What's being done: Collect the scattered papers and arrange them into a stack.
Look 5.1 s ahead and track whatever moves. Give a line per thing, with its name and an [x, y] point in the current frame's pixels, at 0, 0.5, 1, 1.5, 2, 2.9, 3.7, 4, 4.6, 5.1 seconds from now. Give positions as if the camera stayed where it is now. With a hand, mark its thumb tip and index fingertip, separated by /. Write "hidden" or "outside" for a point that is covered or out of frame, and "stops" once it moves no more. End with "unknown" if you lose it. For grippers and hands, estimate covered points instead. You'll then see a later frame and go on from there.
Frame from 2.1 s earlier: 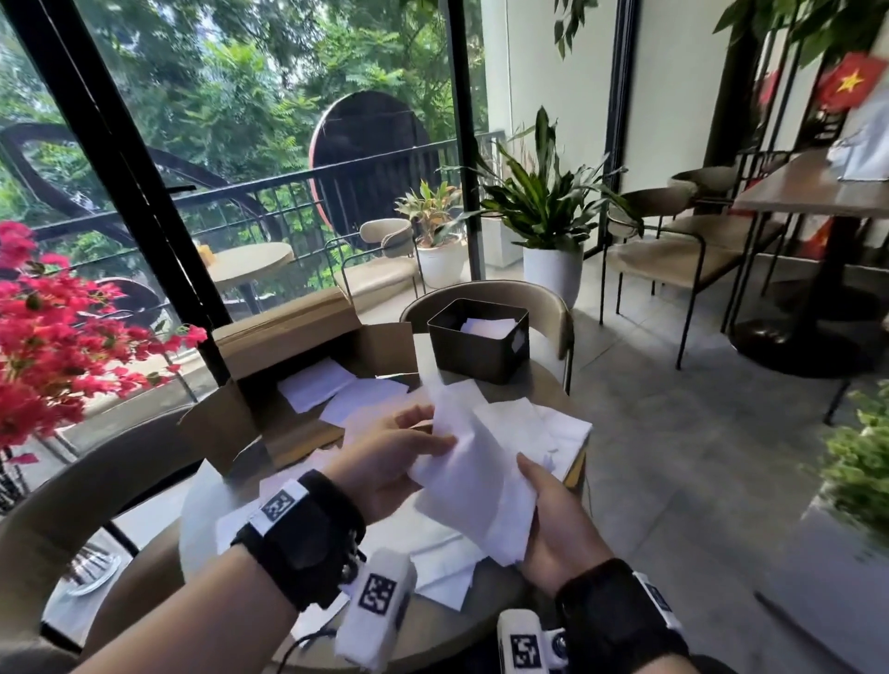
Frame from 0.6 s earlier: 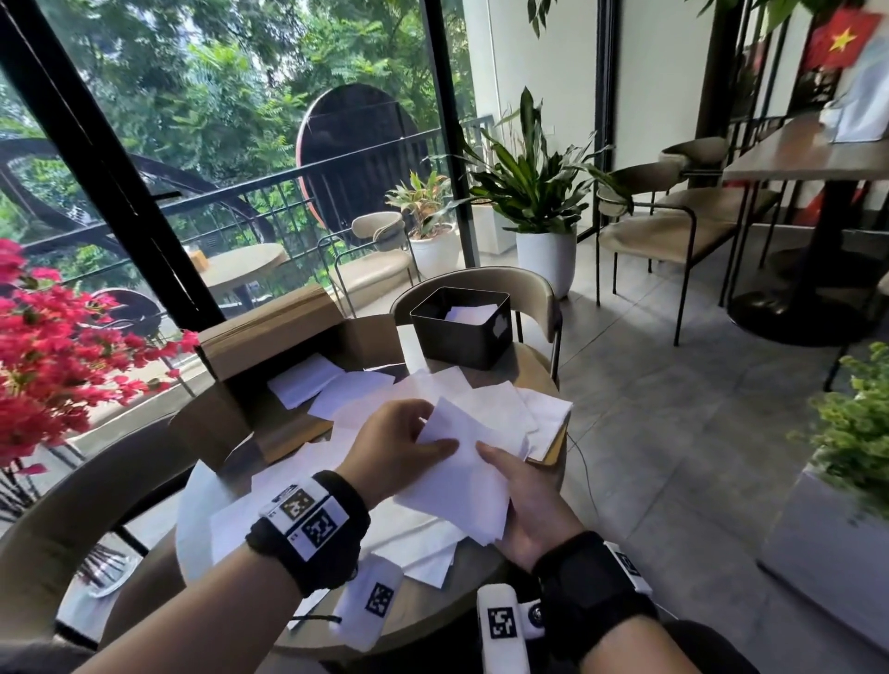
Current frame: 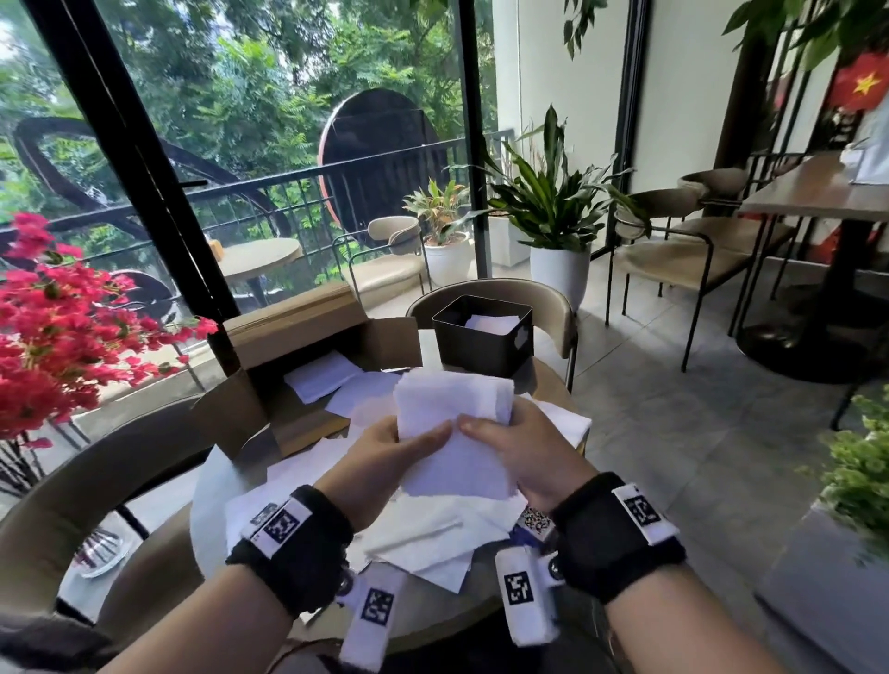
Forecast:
stack of white paper napkins: [454, 432] [439, 465] [447, 466] [434, 429] [430, 459] [432, 455] [478, 463] [511, 454] [509, 459] [502, 449]
white paper napkin: hidden [375, 413] [375, 413] [375, 413] [375, 413] [375, 413] [375, 413] [375, 413] [423, 392] [417, 351]
left hand: [444, 429]/[452, 422] [411, 415]/[426, 441] [412, 423]/[420, 433] [448, 446]/[444, 413] [408, 433]/[420, 429] [429, 460]/[447, 458] [430, 404]/[439, 428] [423, 400]/[412, 381] [438, 412]/[428, 418] [418, 367]/[414, 391]
right hand: [463, 420]/[454, 409] [439, 471]/[439, 452] [448, 482]/[441, 461] [441, 440]/[458, 441] [442, 459]/[446, 447] [427, 459]/[433, 463] [485, 447]/[467, 445] [515, 445]/[501, 440] [515, 447]/[506, 443] [507, 432]/[493, 429]

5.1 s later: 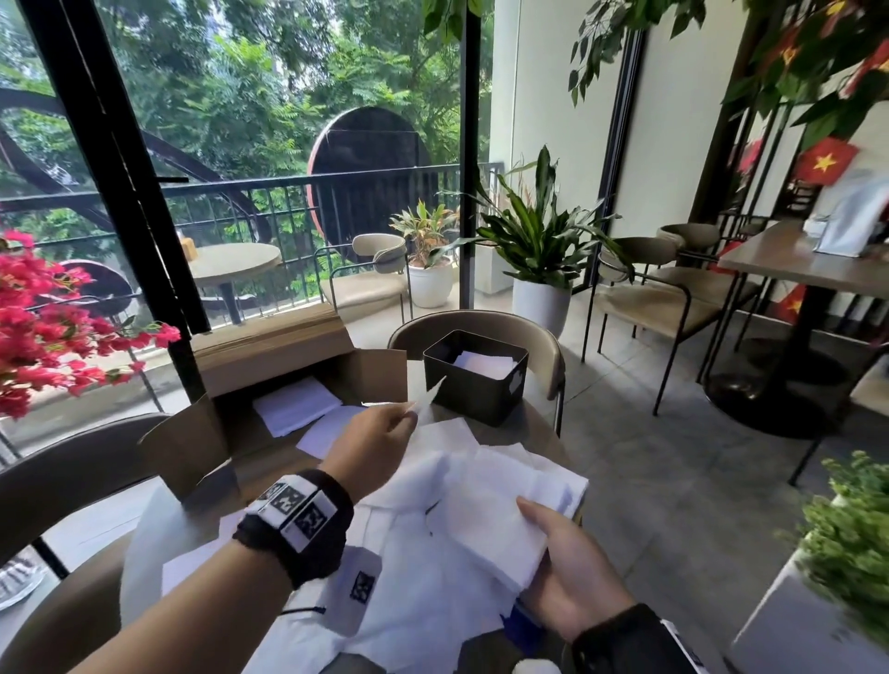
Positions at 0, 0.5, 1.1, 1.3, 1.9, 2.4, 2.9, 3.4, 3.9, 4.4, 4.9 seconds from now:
stack of white paper napkins: [500, 517] [480, 504] [483, 503] [481, 509] [475, 510] [468, 524] [467, 523] [466, 526] [465, 529] [468, 520] [488, 534]
white paper napkin: [421, 406] [464, 497] [472, 497] [472, 497] hidden hidden hidden hidden hidden hidden hidden
white paper napkin: [329, 431] [329, 431] [329, 431] [329, 431] [329, 431] [352, 424] [353, 416] [351, 423] [338, 415] [430, 428] [486, 520]
left hand: [411, 413]/[404, 439] [462, 500]/[465, 484] [502, 539]/[486, 507] [492, 533]/[486, 493] [333, 422]/[308, 457] [324, 434]/[319, 439] [333, 424]/[324, 436] [345, 428]/[329, 439] [324, 403]/[330, 403] [397, 434]/[413, 410] [435, 479]/[434, 452]
right hand: [508, 498]/[490, 492] [489, 485]/[443, 481] [494, 469]/[444, 493] [482, 499]/[450, 494] [493, 483]/[461, 485] [475, 502]/[457, 493] [471, 507]/[461, 496] [474, 509]/[466, 496] [469, 511]/[469, 499] [479, 493]/[452, 501] [515, 486]/[454, 483]

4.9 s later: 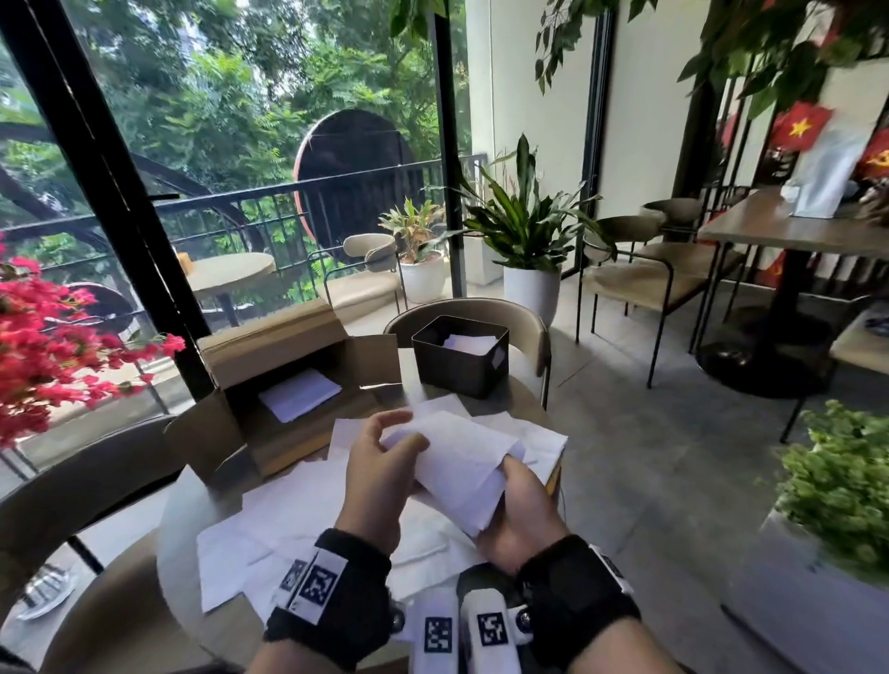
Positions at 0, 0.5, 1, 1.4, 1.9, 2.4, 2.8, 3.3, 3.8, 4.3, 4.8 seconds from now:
stack of white paper napkins: [472, 484] [462, 481] [475, 476] [490, 487] [501, 491] [503, 489] [502, 488] [495, 482] [479, 465] [482, 474] [477, 475]
white paper napkin: [456, 454] [458, 476] hidden hidden hidden hidden hidden hidden hidden hidden hidden
white paper napkin: [375, 435] [375, 435] [375, 435] [375, 435] [375, 435] [390, 436] [388, 435] [377, 429] [377, 375] [463, 442] [472, 450]
left hand: [420, 438]/[418, 415] [451, 462]/[446, 463] [427, 473]/[414, 451] [371, 463]/[364, 437] [416, 456]/[412, 422] [414, 458]/[413, 423] [414, 455]/[407, 425] [403, 435]/[390, 420] [387, 359]/[397, 363] [449, 407]/[452, 406] [450, 419]/[447, 408]
right hand: [493, 441]/[440, 443] [504, 433]/[443, 454] [483, 460]/[458, 464] [495, 471]/[473, 470] [501, 476]/[488, 478] [503, 472]/[491, 471] [500, 471]/[488, 469] [495, 467]/[480, 468] [484, 448]/[463, 454] [521, 412]/[454, 431] [506, 435]/[469, 447]

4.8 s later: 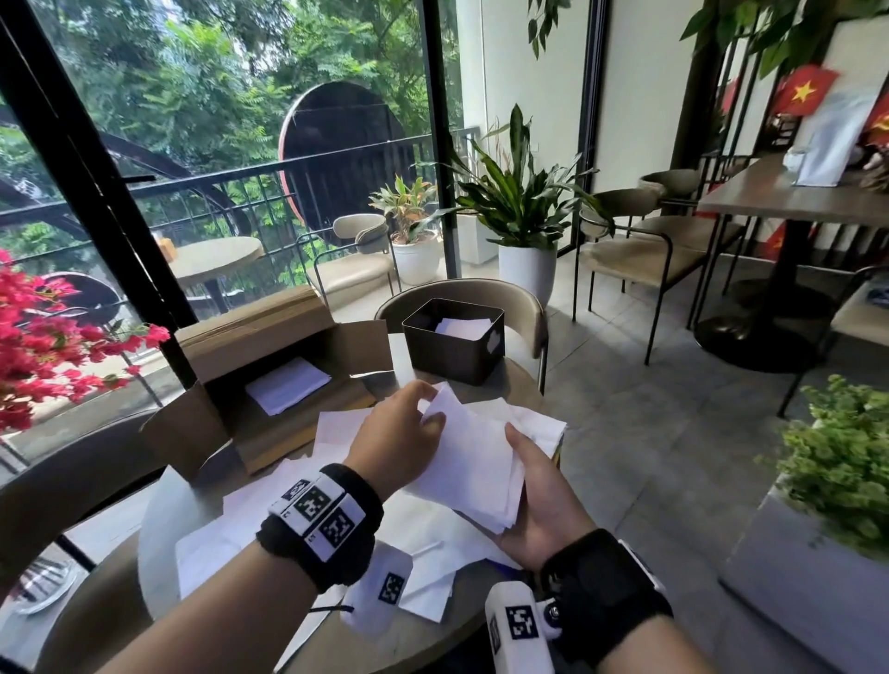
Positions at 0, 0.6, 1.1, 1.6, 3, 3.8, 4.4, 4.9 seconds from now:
stack of white paper napkins: [472, 468] [472, 466] [482, 472] [478, 489] [469, 477] [446, 476] [452, 475] [456, 475]
white paper napkin: [425, 402] [425, 402] [425, 402] [428, 407] [335, 413] [439, 466] [448, 470] [453, 472]
left hand: [442, 410]/[439, 399] [446, 412]/[431, 442] [398, 397]/[392, 391] [424, 386]/[409, 377] [325, 372]/[357, 378] [428, 420]/[415, 422] [442, 426]/[435, 425] [446, 425]/[426, 423]
right hand: [503, 426]/[463, 438] [481, 441]/[451, 450] [490, 456]/[466, 455] [477, 476]/[471, 479] [477, 460]/[464, 459] [481, 411]/[427, 432] [466, 433]/[438, 440] [466, 454]/[447, 453]

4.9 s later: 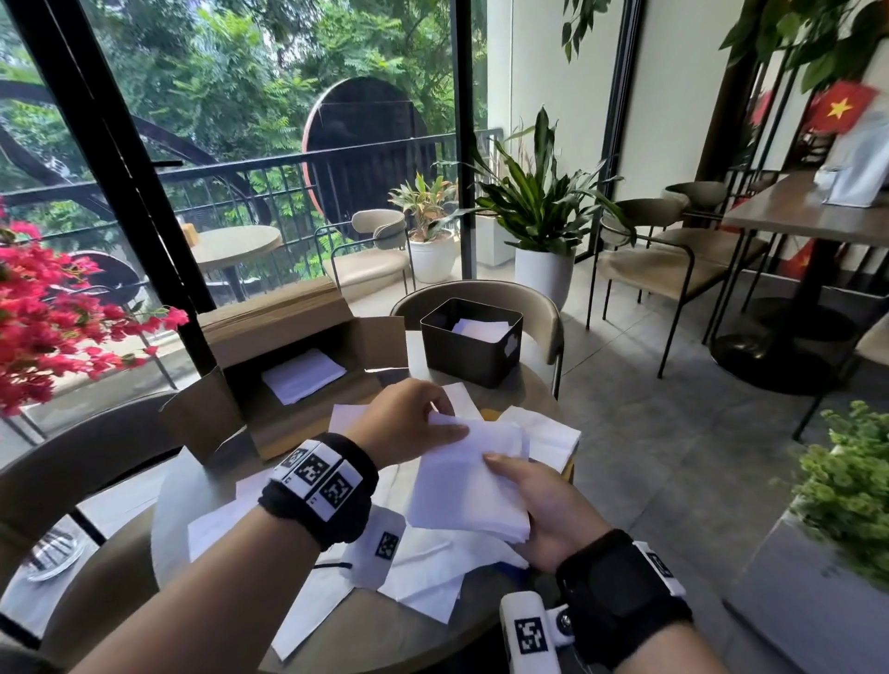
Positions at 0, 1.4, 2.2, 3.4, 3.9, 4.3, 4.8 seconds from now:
stack of white paper napkins: [469, 477] [609, 482] [601, 479] [495, 507] [478, 512] [472, 505] [482, 500]
white paper napkin: [546, 436] [532, 438] [486, 397] [461, 510] [448, 488] [452, 487] [478, 494]
left hand: [463, 426]/[443, 423] [519, 444]/[499, 442] [464, 397]/[455, 378] [437, 463]/[430, 472] [428, 444]/[434, 466] [434, 428]/[439, 448] [450, 441]/[439, 413]
right hand: [481, 457]/[461, 455] [627, 472]/[608, 470] [616, 461]/[598, 469] [495, 485]/[476, 491] [511, 448]/[462, 466] [508, 449]/[461, 461] [506, 457]/[471, 469]

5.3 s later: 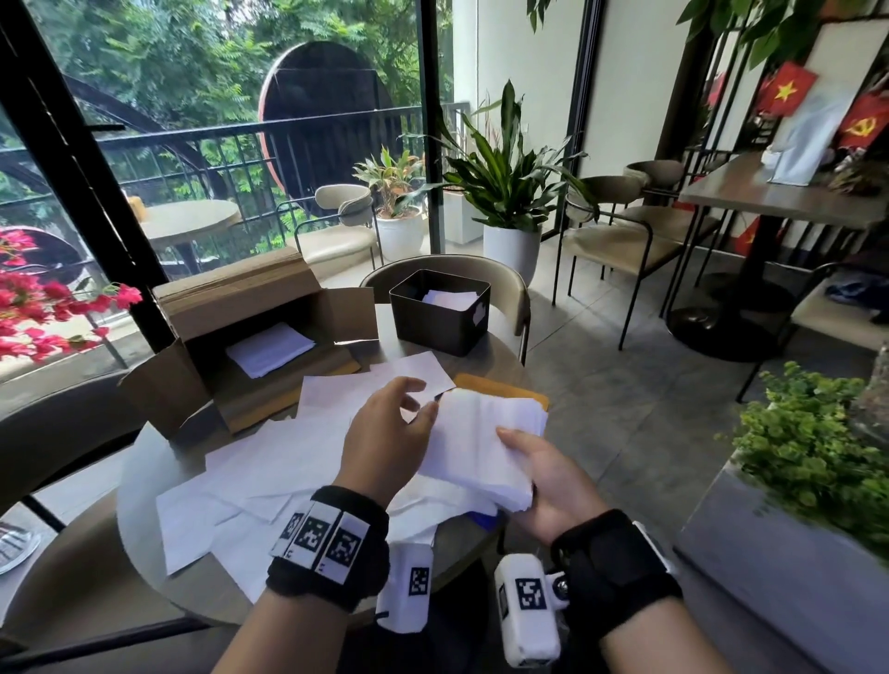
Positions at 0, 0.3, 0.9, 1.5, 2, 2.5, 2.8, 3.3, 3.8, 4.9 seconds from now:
stack of white paper napkins: [479, 445] [543, 425] [522, 443] [537, 428] [476, 424] [428, 451] [417, 459] [413, 456] [479, 403] [495, 436]
white paper napkin: [473, 462] [473, 462] [457, 468] [435, 432] [356, 405] [412, 446] [414, 454] [412, 453] hidden hidden
left hand: [434, 400]/[426, 384] [440, 449]/[428, 426] [452, 452]/[439, 419] [416, 406]/[404, 415] [353, 363]/[344, 383] [432, 400]/[393, 397] [432, 410]/[403, 413] [427, 385]/[409, 391] [387, 438]/[377, 409] [381, 398]/[367, 394]
right hand: [494, 432]/[470, 435] [554, 412]/[537, 411] [528, 429]/[525, 428] [545, 415]/[537, 412] [482, 407]/[473, 407] [459, 384]/[409, 403] [424, 409]/[400, 414] [414, 440]/[403, 432] [482, 394]/[473, 393] [499, 422]/[492, 423]

